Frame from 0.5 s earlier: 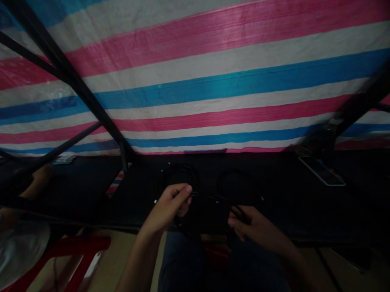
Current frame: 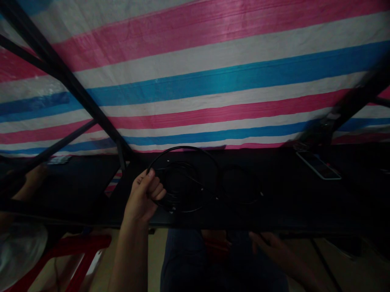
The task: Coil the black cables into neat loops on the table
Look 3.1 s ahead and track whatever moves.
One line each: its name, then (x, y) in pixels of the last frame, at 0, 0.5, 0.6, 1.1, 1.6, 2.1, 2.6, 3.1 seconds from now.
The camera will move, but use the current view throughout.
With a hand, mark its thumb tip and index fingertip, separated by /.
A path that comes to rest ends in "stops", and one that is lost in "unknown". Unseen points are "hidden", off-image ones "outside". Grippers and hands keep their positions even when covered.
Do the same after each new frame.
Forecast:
black cable: (186, 174) (202, 179) (199, 181) (201, 181) (213, 205) (227, 215) (225, 209) (225, 197)
left hand: (158, 171)/(149, 185) (176, 182)/(171, 203) (175, 185)/(173, 207) (182, 190)/(189, 217) (200, 191)/(194, 180) (222, 196)/(218, 208) (214, 193)/(215, 203) (214, 186)/(206, 200)
right hand: (247, 233)/(254, 253) (227, 206)/(209, 204) (218, 205)/(205, 206) (217, 191)/(211, 197) (219, 205)/(222, 213) (232, 219)/(230, 205) (232, 211)/(238, 221) (236, 213)/(241, 214)

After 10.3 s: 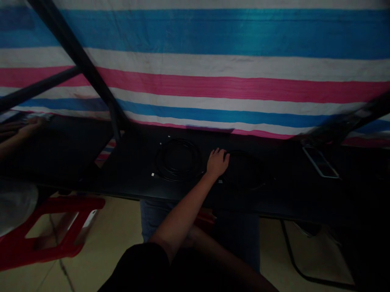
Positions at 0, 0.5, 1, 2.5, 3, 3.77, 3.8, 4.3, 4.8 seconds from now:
black cable: (178, 158) (177, 158) (170, 148) (197, 171) (198, 170) (205, 167) (207, 165) (207, 162) (210, 167)
left hand: (230, 156)/(229, 154) (182, 173)/(182, 171) (164, 143)/(162, 142) (186, 160)/(182, 173) (180, 157)/(182, 173) (186, 155)/(189, 172) (189, 155)/(191, 172) (194, 149)/(196, 166) (207, 152)/(213, 161)

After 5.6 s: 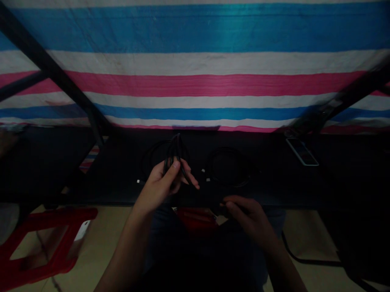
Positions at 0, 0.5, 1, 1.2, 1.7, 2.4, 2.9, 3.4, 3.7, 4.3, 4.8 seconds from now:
black cable: (178, 161) (105, 147) (79, 109) (110, 120) (121, 114) (118, 120) (106, 123) (89, 133) (94, 136) (95, 136) (136, 145)
left hand: (181, 160)/(186, 169) (58, 153)/(90, 178) (7, 118)/(48, 147) (69, 123)/(85, 142) (84, 119)/(100, 135) (81, 124)/(97, 140) (66, 133)/(86, 145) (45, 133)/(64, 148) (50, 137)/(71, 152) (48, 133)/(64, 148) (107, 137)/(117, 161)
right hand: (226, 202)/(221, 207) (258, 184)/(254, 192) (253, 237)/(263, 251) (252, 243)/(260, 259) (251, 251)/(253, 269) (244, 240)/(243, 244) (256, 230)/(253, 227) (267, 257)/(268, 270) (258, 245)/(259, 250) (254, 260)/(260, 271) (236, 240)/(240, 243)

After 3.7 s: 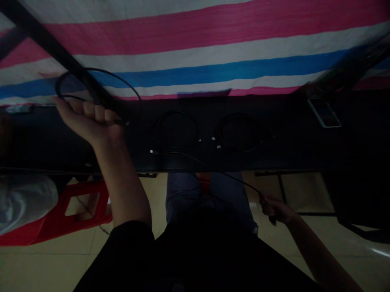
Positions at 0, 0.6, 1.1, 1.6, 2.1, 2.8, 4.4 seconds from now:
black cable: (97, 99) (98, 98) (143, 112) (180, 131) (176, 129) (112, 97) (203, 188)
left hand: (54, 103)/(79, 118) (49, 98)/(72, 115) (111, 100)/(127, 126) (165, 120)/(171, 146) (168, 116)/(180, 134) (96, 97)/(114, 127) (186, 190)/(189, 203)
right hand: (264, 199)/(264, 203) (259, 209)/(262, 218) (243, 196)/(247, 199) (193, 166)/(192, 170) (249, 161)/(246, 176) (247, 194)/(254, 209) (230, 172)/(242, 192)

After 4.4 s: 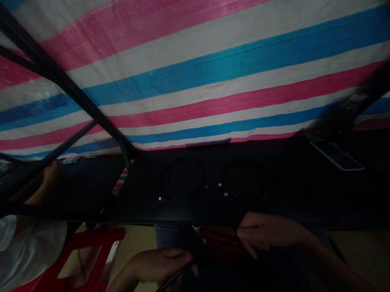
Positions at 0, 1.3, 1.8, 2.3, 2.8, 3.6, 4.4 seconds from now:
black cable: (210, 250) (215, 266) (194, 264) (211, 272) (206, 259) (216, 264) (219, 244)
left hand: (192, 252)/(196, 272) (195, 290)/outside (194, 257)/(199, 266) (206, 269)/(213, 282) (203, 248)/(213, 258) (210, 265)/(216, 279) (203, 259)/(197, 278)
right hand: (236, 232)/(256, 261) (251, 270)/(250, 273) (234, 260)/(240, 266) (212, 270)/(225, 288) (215, 246)/(223, 265) (219, 261)/(224, 274) (235, 244)/(242, 250)

